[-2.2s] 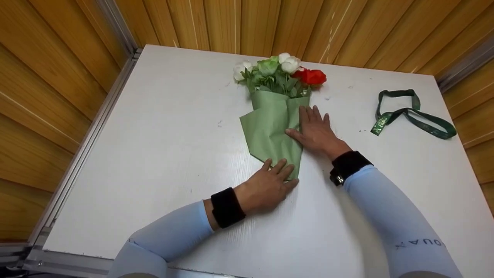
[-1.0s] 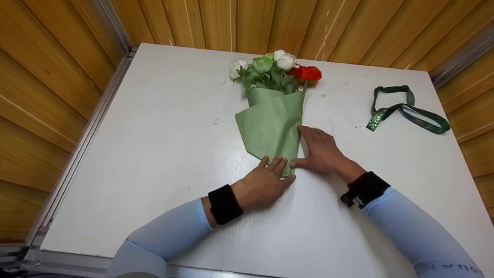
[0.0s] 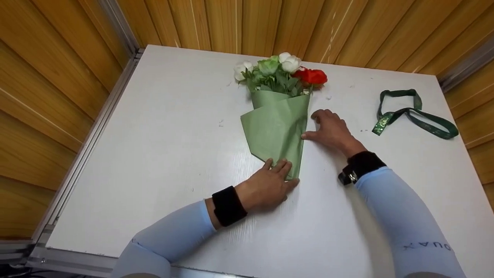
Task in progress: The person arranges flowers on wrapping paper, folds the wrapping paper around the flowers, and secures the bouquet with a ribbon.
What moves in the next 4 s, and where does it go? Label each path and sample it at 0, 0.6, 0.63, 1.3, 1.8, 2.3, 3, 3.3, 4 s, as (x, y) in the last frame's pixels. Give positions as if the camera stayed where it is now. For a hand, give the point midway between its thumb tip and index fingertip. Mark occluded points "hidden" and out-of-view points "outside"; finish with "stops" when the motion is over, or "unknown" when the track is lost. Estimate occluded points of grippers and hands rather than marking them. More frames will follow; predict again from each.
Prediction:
right hand: (310, 129) (312, 121) (311, 120) (307, 119) (305, 111) (308, 104) (304, 146) (304, 156) (308, 140)

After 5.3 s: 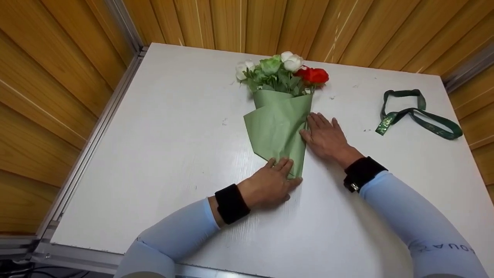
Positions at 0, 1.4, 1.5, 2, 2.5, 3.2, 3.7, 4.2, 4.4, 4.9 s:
left hand: (300, 190) (300, 189) (299, 189) (294, 184) (278, 180) (260, 161) (281, 150) (281, 154) (281, 154) (285, 153)
right hand: (309, 126) (317, 103) (317, 104) (304, 162) (295, 183) (296, 176) (296, 159) (297, 143) (295, 126) (294, 122)

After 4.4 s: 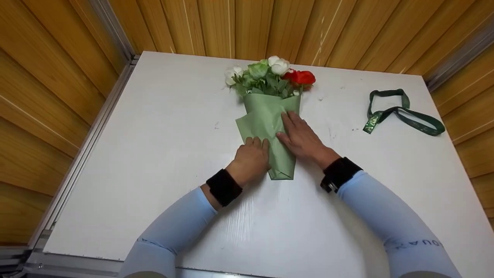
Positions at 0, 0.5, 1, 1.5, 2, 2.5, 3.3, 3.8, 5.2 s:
left hand: (272, 155) (276, 154) (284, 158) (289, 176) (289, 183) (289, 185) stops

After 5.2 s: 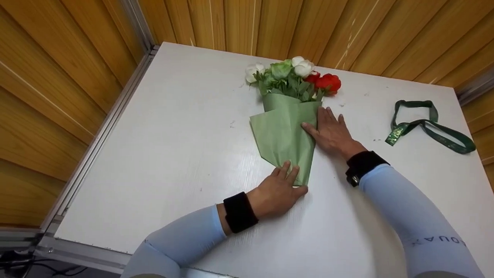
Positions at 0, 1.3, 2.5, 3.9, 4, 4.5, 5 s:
left hand: (304, 194) (304, 195) (303, 173) (278, 137) (279, 135) (279, 132) (285, 163)
right hand: (316, 118) (313, 115) (326, 124) (303, 150) (303, 150) (308, 142) (294, 139)

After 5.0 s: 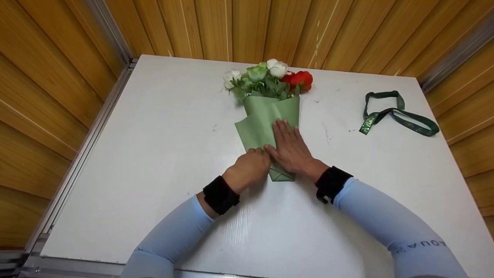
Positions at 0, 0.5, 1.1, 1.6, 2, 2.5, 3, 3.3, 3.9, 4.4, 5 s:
left hand: (268, 160) (264, 167) (272, 175) (253, 170) (241, 165) (255, 158) (265, 151) (268, 150) (265, 150) (265, 159) (265, 157)
right hand: (275, 137) (275, 138) (284, 187) unknown

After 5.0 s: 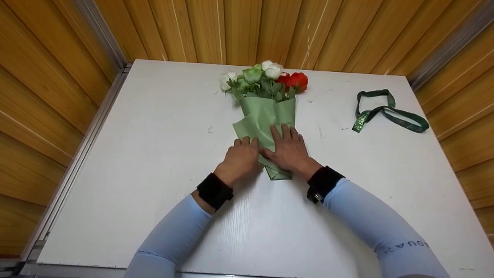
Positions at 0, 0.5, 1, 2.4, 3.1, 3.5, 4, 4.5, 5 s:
flower bouquet wrapped in green paper: (267, 117) (268, 117) (266, 117) (196, 103) stops
left hand: (262, 157) (285, 132) (290, 139) (210, 124) (202, 118) (198, 110) (201, 111) (199, 108) (199, 105)
right hand: (271, 139) (289, 126) (306, 129) (311, 131) (308, 134) (306, 136) stops

